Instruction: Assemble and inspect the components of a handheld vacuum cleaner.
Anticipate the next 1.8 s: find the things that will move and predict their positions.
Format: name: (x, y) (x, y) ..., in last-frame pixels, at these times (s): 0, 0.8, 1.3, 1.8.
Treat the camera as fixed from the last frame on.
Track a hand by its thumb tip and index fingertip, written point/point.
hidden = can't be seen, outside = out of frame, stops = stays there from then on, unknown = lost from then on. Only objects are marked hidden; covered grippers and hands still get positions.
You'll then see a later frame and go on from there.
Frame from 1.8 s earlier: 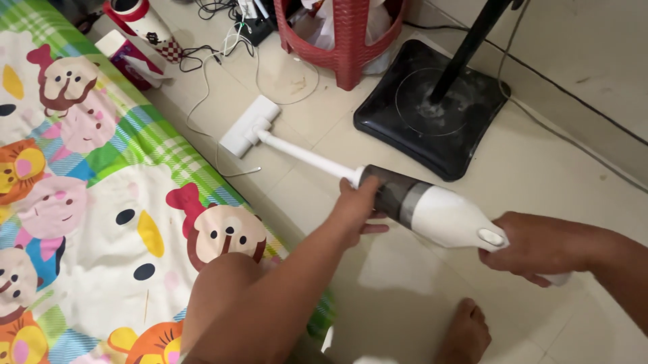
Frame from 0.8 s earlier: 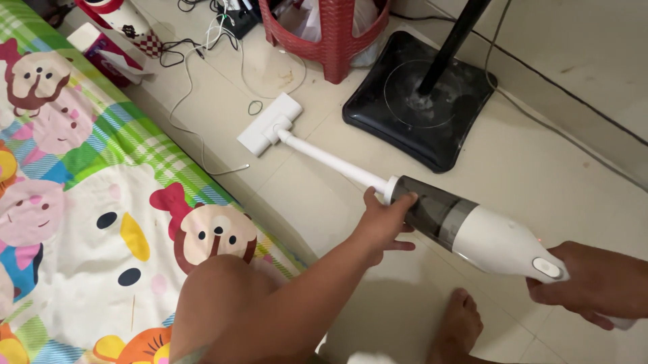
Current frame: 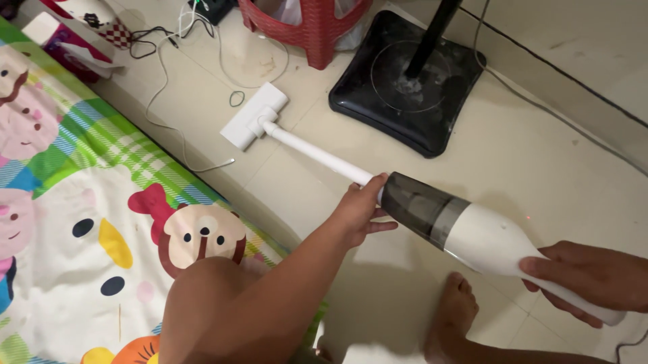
white vacuum motor body with handle: (494, 245) (494, 235) (478, 222) (486, 229)
dark dust cup with white wand and floor head: (417, 206) (410, 200) (398, 195) (377, 191)
left hand: (385, 174)/(380, 184) (360, 153)/(367, 166) (353, 153)/(358, 163) (331, 148)/(334, 157)
right hand: (521, 258)/(544, 284) (516, 274)/(546, 285) (513, 261)/(510, 254) (521, 273)/(533, 269)

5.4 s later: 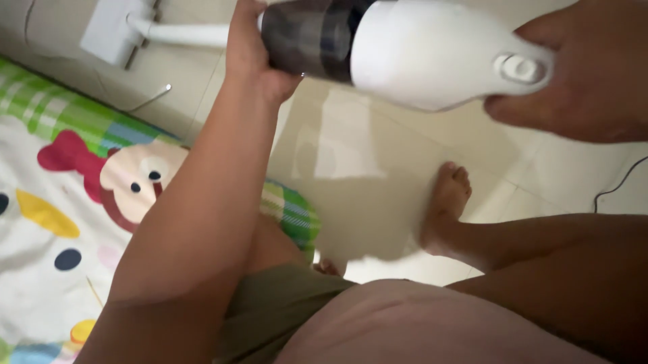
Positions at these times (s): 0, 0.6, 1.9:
white vacuum motor body with handle: (440, 56) (413, 74) (407, 92)
dark dust cup with white wand and floor head: (306, 38) (307, 60) (318, 70)
left hand: outside (272, 15)/(295, 24) (286, 12)/(315, 32)
right hand: (496, 119)/(517, 82) (475, 124)/(480, 103) (421, 141)/(471, 110)

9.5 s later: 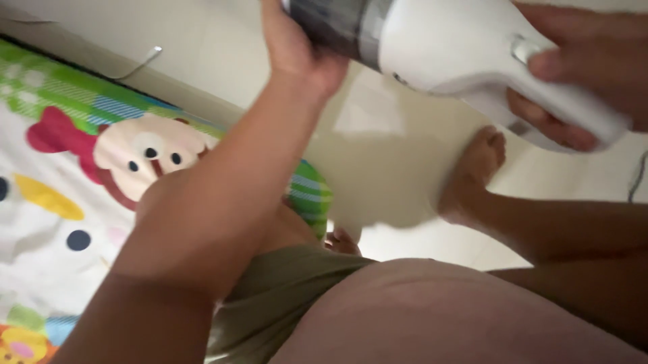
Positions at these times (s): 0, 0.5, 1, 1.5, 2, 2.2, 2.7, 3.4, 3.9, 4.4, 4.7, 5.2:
white vacuum motor body with handle: (466, 51) (513, 37) (437, 15) (443, 14) (448, 36) (461, 21) outside hidden hidden hidden hidden hidden
dark dust cup with white wand and floor head: (334, 24) (364, 20) (305, 3) (322, 0) (323, 6) outside outside outside outside outside hidden hidden
left hand: outside outside outside outside (246, 3)/outside outside/(280, 34) unknown
right hand: (532, 76)/(497, 50) (567, 52)/(520, 37) (501, 21)/(460, 6) (506, 43)/outside (515, 102)/outside (560, 127)/outside unknown

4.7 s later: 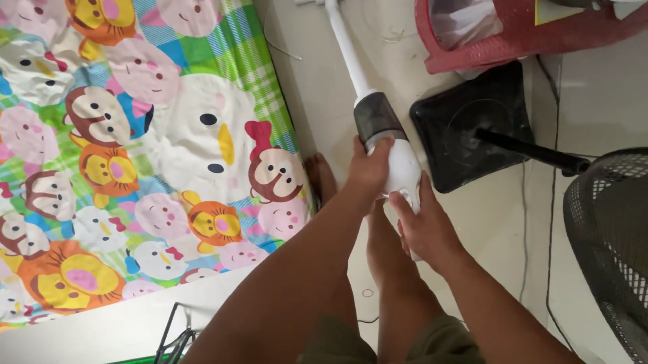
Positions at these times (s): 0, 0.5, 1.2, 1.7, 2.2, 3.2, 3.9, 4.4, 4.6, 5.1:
white vacuum motor body with handle: (402, 172) (402, 100) (407, 124) (392, 80) (386, 48) (390, 114) (388, 162) (363, 109) (372, 150) (391, 201)
dark dust cup with white wand and floor head: (377, 117) (375, 50) (377, 71) (363, 31) outside (356, 67) (355, 112) (334, 60) (343, 101) (367, 150)
left hand: (388, 133)/(365, 131) (391, 64)/(371, 71) (393, 90)/(355, 95) (378, 45)/(348, 55) (372, 10)/(347, 24) (372, 82)/(340, 93) (368, 129)/(340, 132) (348, 78)/(328, 83) (356, 120)/(330, 123) (379, 171)/(348, 163)
right hand: (392, 194)/(409, 169) (393, 124)/(400, 111) (398, 147)/(406, 129) (381, 105)/(390, 88) (374, 70)/(384, 61) (380, 136)/(391, 112) (375, 181)/(394, 154) (355, 136)/(386, 110) (363, 176)/(388, 146) (380, 227)/(398, 201)

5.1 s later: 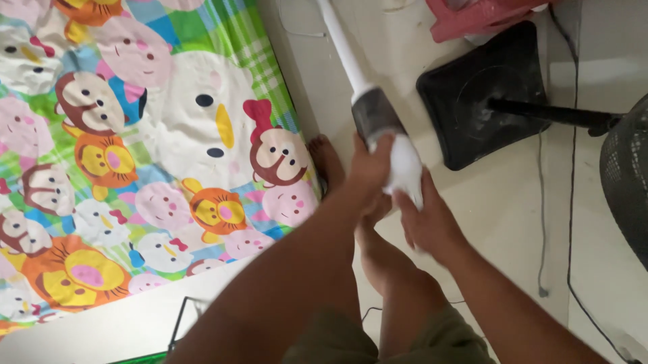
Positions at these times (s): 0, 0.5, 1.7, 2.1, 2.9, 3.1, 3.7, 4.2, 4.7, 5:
white vacuum motor body with handle: (404, 167) (439, 179) (481, 258) (474, 229) (462, 249) (463, 229) (440, 300) (435, 295) (422, 335) (414, 331)
dark dust cup with white wand and floor head: (375, 114) (411, 129) (452, 203) (452, 178) (442, 195) (443, 176) (425, 241) (425, 244) (413, 287) (407, 285)
left hand: (390, 134)/(355, 132) (429, 147)/(403, 142) (470, 229)/(427, 210) (470, 201)/(431, 184) (459, 222)/(424, 201) (461, 200)/(430, 186) (433, 268)/(404, 242) (436, 269)/(412, 249) (424, 311)/(403, 286) (413, 308)/(393, 283)
right hand: (394, 192)/(412, 166) (434, 209)/(445, 180) (477, 285)/(483, 262) (470, 260)/(475, 238) (456, 279)/(465, 257) (457, 260)/(461, 243) (436, 330)/(459, 304) (432, 325)/(452, 300) outside/(436, 339) outside/(429, 339)

